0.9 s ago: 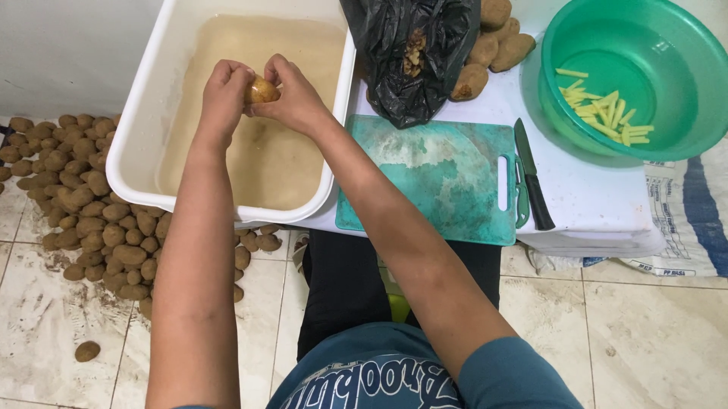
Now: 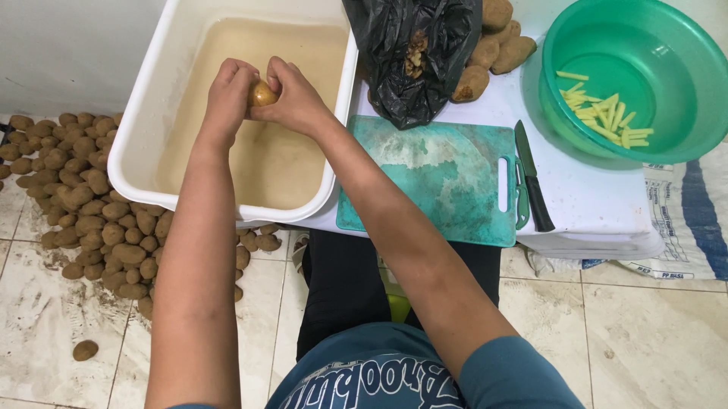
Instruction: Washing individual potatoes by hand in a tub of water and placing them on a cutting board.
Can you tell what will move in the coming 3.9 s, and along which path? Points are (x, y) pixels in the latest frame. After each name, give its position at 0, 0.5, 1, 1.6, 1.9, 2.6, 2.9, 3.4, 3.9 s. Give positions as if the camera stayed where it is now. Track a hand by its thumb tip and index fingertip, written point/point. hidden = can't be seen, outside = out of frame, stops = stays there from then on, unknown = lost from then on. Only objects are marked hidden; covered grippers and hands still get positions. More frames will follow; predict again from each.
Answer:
wet yellow-brown potato: (260, 94) (262, 94) (252, 94) (253, 140) (259, 131) (253, 87) (262, 98) (267, 87) (269, 97)
left hand: (248, 77)/(254, 77) (249, 81)/(253, 87) (237, 73)/(239, 78) (249, 117)/(240, 125) (253, 112)/(253, 116) (223, 65)/(228, 54) (215, 52)/(227, 60) (224, 52)/(239, 67) (224, 51)/(238, 66)
right hand: (249, 114)/(277, 89) (256, 109)/(279, 89) (249, 114)/(276, 97) (276, 149)/(289, 155) (264, 92)/(263, 97) (236, 88)/(244, 82) (257, 120)/(272, 84) (251, 97)/(262, 89) (261, 55)/(256, 85)

